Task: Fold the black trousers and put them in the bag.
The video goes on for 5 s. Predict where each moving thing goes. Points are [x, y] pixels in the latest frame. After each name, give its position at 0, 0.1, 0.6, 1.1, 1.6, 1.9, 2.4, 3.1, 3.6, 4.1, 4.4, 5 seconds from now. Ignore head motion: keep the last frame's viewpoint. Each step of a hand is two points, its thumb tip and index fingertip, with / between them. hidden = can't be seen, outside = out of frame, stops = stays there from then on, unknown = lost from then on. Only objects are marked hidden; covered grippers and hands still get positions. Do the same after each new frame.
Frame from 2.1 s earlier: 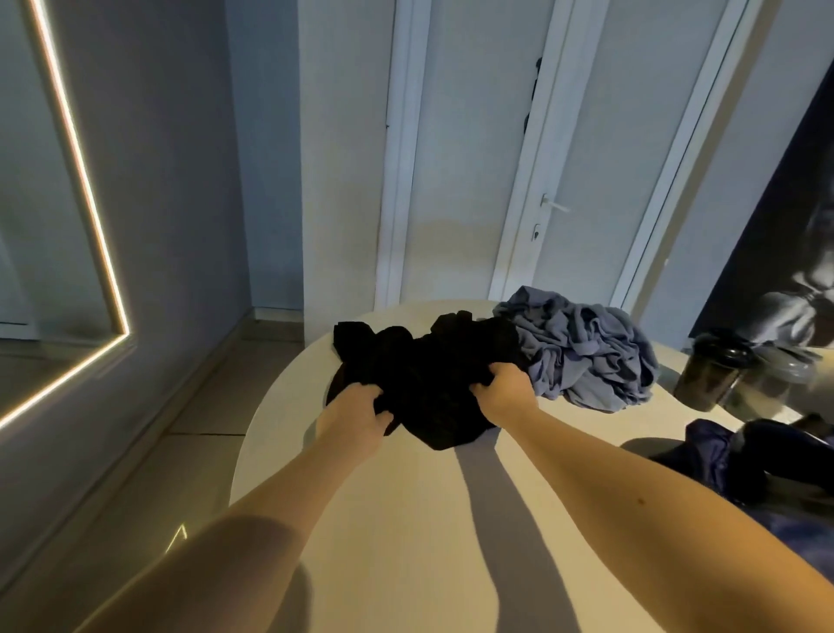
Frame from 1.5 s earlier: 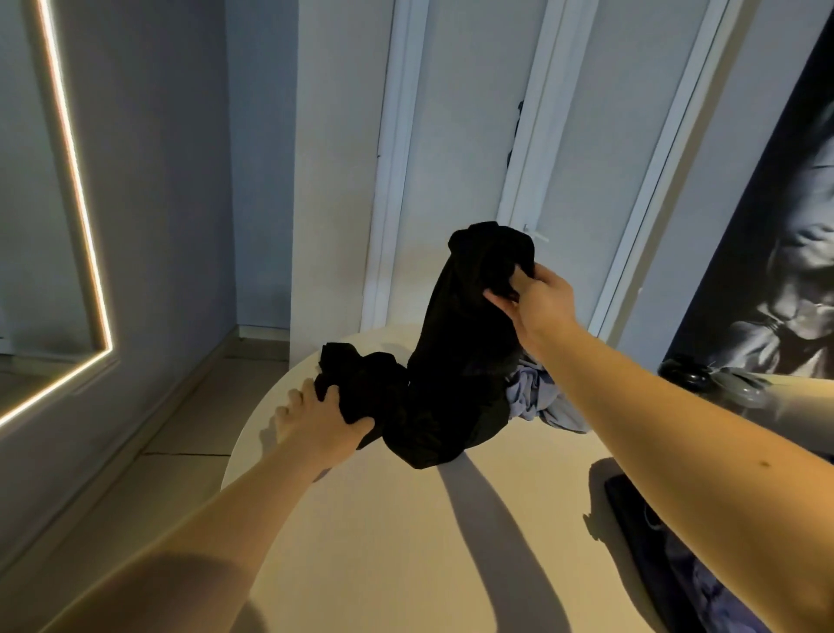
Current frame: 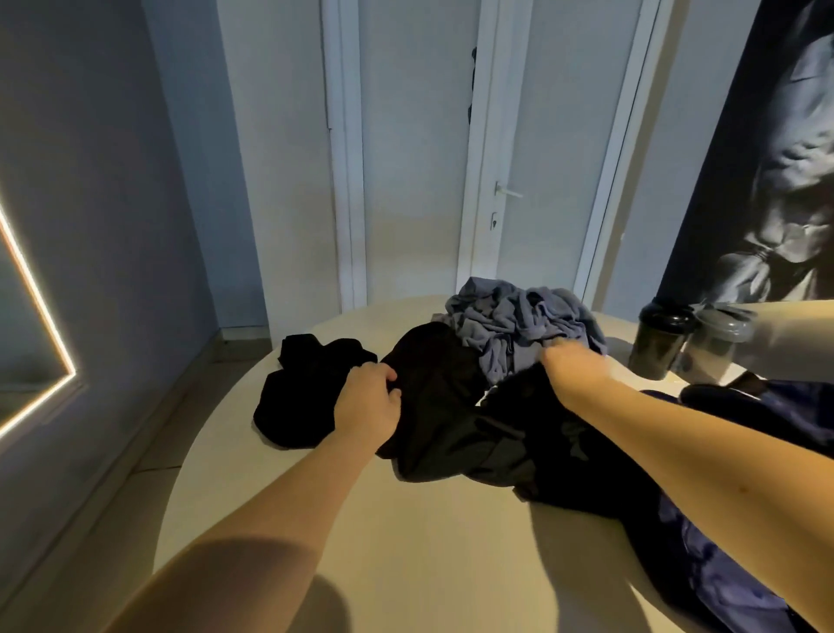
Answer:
black shorts with reflective stripes: [440, 411] [441, 411] [429, 395] [440, 457] [455, 452] [461, 415] [586, 434] [590, 454] outside outside outside [506, 609]
left hand: [396, 384]/[393, 370] [390, 379]/[389, 362] [388, 372]/[385, 371] [455, 415]/[451, 438] [421, 376]/[411, 373] [459, 247]/[456, 248] outside [477, 29]/outside [506, 343]/[510, 301] [499, 404]/[485, 451] [435, 382]/[440, 418] [360, 439]/[379, 442]
right hand: [561, 371]/[549, 362] [568, 416]/[559, 393] [485, 423]/[483, 424] [443, 396]/[451, 358] [511, 365]/[502, 361] [537, 357]/[513, 307] [640, 201]/[592, 202] [705, 251]/[687, 238] [599, 404]/[574, 382] [631, 494]/[599, 496] [642, 513]/[618, 507] [628, 531]/[595, 521]

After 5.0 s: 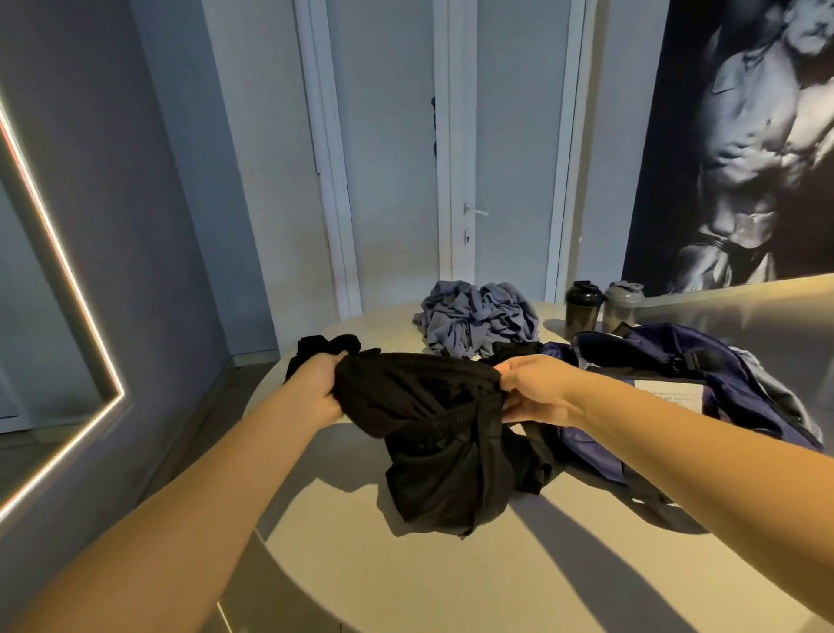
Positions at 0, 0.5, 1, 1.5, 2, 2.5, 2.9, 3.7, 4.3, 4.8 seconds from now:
black shorts with reflective stripes: [440, 437] [449, 472] [468, 485] [448, 467] [430, 498] [445, 523] [445, 520] [443, 494] [431, 453] [428, 513]
left hand: [357, 361]/[368, 362] [394, 393]/[389, 391] [448, 412]/[456, 410] [423, 386]/[427, 399] [388, 417]/[397, 435] [456, 464]/[441, 454] [437, 426]/[434, 431] [364, 407]/[365, 406] [367, 385]/[374, 387] [392, 442]/[394, 441]
right hand: [502, 393]/[483, 387] [479, 405]/[458, 401] [469, 414]/[460, 394] [514, 419]/[514, 423] [489, 470]/[479, 451] [485, 446]/[478, 425] [478, 445]/[466, 432] [490, 424]/[483, 416] [512, 421]/[510, 430] [484, 428]/[484, 429]

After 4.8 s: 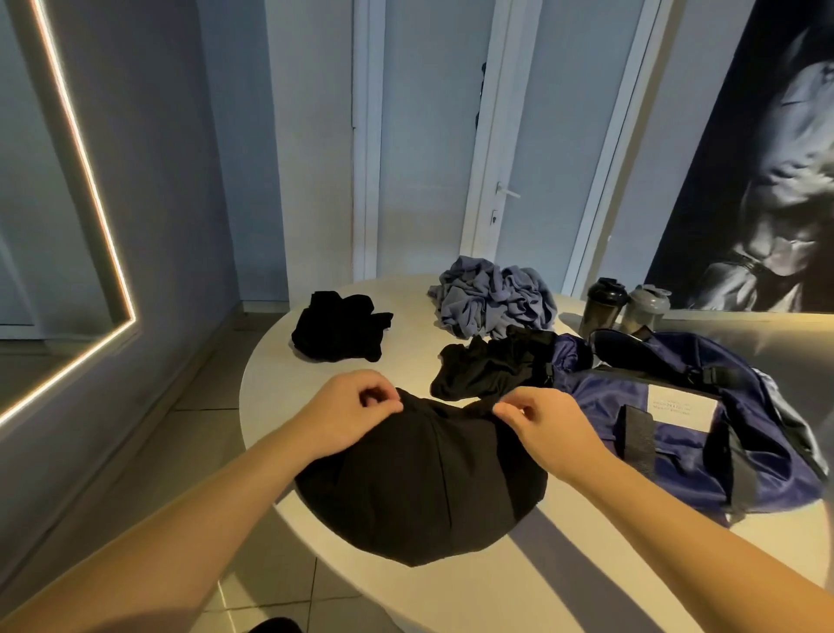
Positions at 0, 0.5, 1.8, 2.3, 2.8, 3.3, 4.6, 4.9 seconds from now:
black shorts with reflective stripes: [424, 476] [431, 500] [395, 378] [397, 358] [456, 415] [430, 416] [458, 430] [461, 431]
left hand: [398, 403]/[401, 403] [418, 394]/[417, 373] [404, 207]/[397, 228] [404, 210]/[374, 225] [440, 249]/[441, 262] [411, 301]/[412, 318] [458, 339]/[451, 321] [466, 292]/[441, 324]
right hand: [492, 405]/[491, 406] [520, 396]/[516, 408] [478, 236]/[479, 255] [473, 248]/[478, 268] [465, 252]/[470, 281] [516, 314]/[507, 325] [521, 306]/[509, 310] [510, 290]/[500, 295]

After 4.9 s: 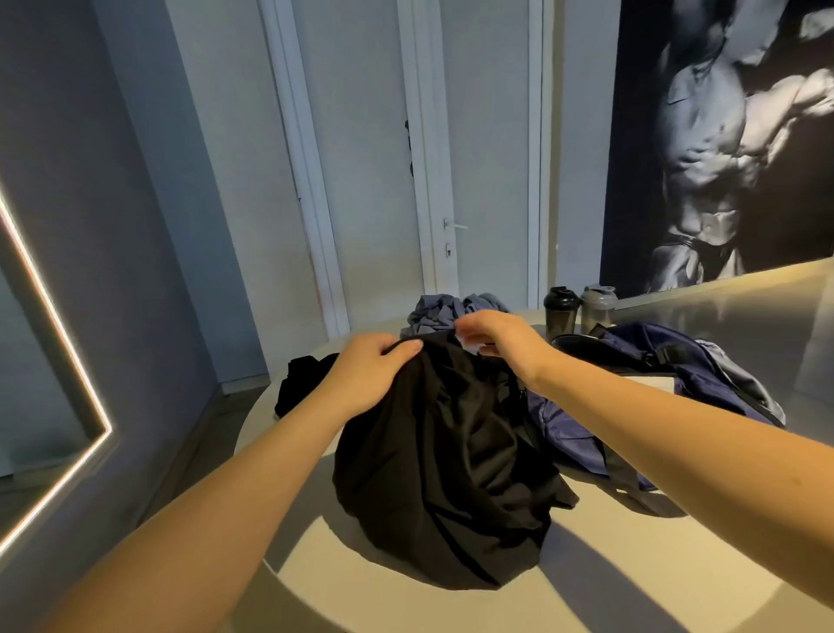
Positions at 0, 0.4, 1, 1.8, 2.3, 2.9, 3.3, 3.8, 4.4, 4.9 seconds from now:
black shorts with reflective stripes: [446, 463] [461, 465] [484, 503] [500, 468] [478, 442] [367, 271] [396, 318] [355, 345] [373, 368] [382, 375]
left hand: [421, 336]/[406, 368] [409, 447]/[398, 421] [400, 466]/[381, 455] [414, 484]/[419, 483] [381, 374]/[365, 381] [297, 132]/[251, 87] [280, 196]/[247, 201] [252, 163]/[235, 158] [208, 223]/[214, 237] [291, 248]/[298, 259]
right hand: [460, 324]/[454, 330] [510, 368]/[500, 371] [400, 437]/[384, 398] [458, 348]/[455, 353] [523, 320]/[551, 329] [443, 133]/[468, 130] [393, 163]/[416, 109] [434, 200]/[456, 212] [477, 203]/[468, 210] [468, 195]/[453, 190]

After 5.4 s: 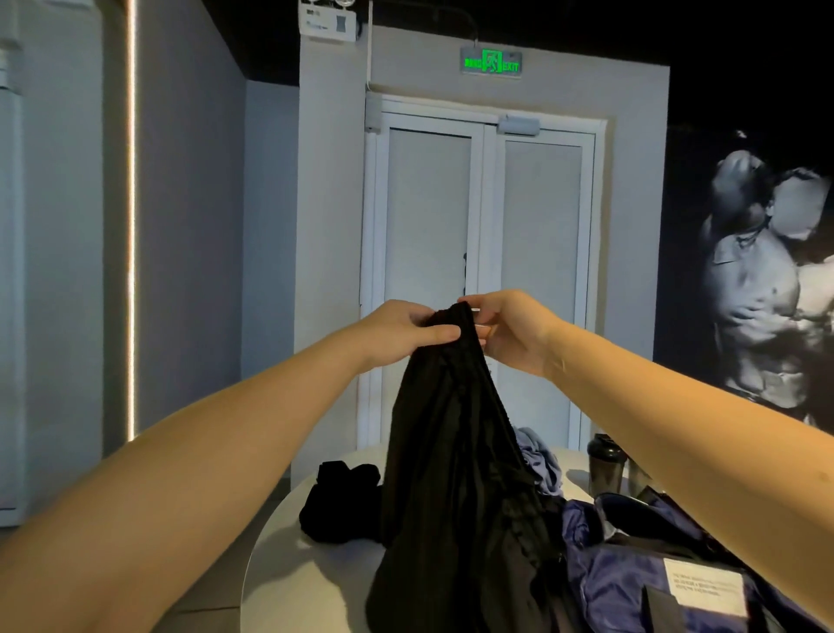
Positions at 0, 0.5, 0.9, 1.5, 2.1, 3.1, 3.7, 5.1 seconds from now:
black shorts with reflective stripes: [456, 489] [390, 492] [409, 496] [433, 510] outside outside outside outside
left hand: [461, 332]/[455, 327] [441, 303]/[432, 301] [402, 291]/[389, 287] [351, 317]/[340, 319] [353, 440]/[348, 436] [428, 567]/[422, 553] outside outside
right hand: [474, 327]/[453, 313] [482, 447]/[477, 421] [494, 428]/[483, 430] [553, 383]/[538, 376] [522, 464]/[514, 453] [502, 555]/[519, 516] outside outside

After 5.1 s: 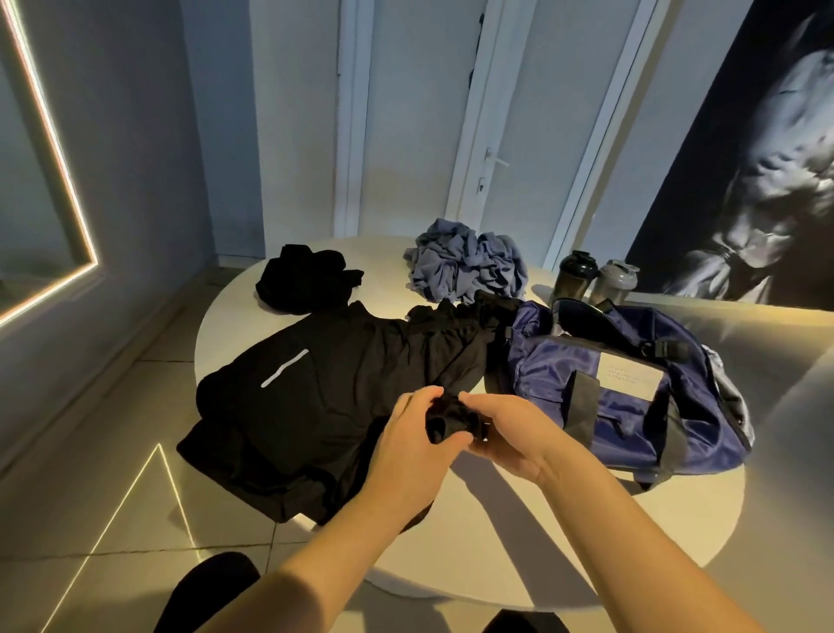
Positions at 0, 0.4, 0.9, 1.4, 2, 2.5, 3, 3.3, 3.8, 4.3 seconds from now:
black shorts with reflective stripes: [345, 405] [328, 404] [331, 414] [324, 420] [311, 417] [307, 413] [356, 421] [362, 429] [358, 456] [349, 435]
left hand: [465, 430]/[446, 390] [430, 394]/[419, 402] [425, 362]/[418, 372] [319, 320]/[329, 326] [206, 367]/[206, 358] [279, 410]/[287, 392] [325, 550]/[350, 445] [328, 546]/[347, 458] [282, 550]/[331, 509] [314, 433]/[301, 436]
right hand: [460, 399]/[446, 406] [452, 364]/[463, 364] [474, 328]/[469, 330] [418, 275]/[415, 275] [338, 314]/[335, 298] [304, 437]/[302, 404] [400, 456]/[383, 446] [404, 601]/[389, 511] [436, 597]/[393, 553] [422, 431]/[412, 414]

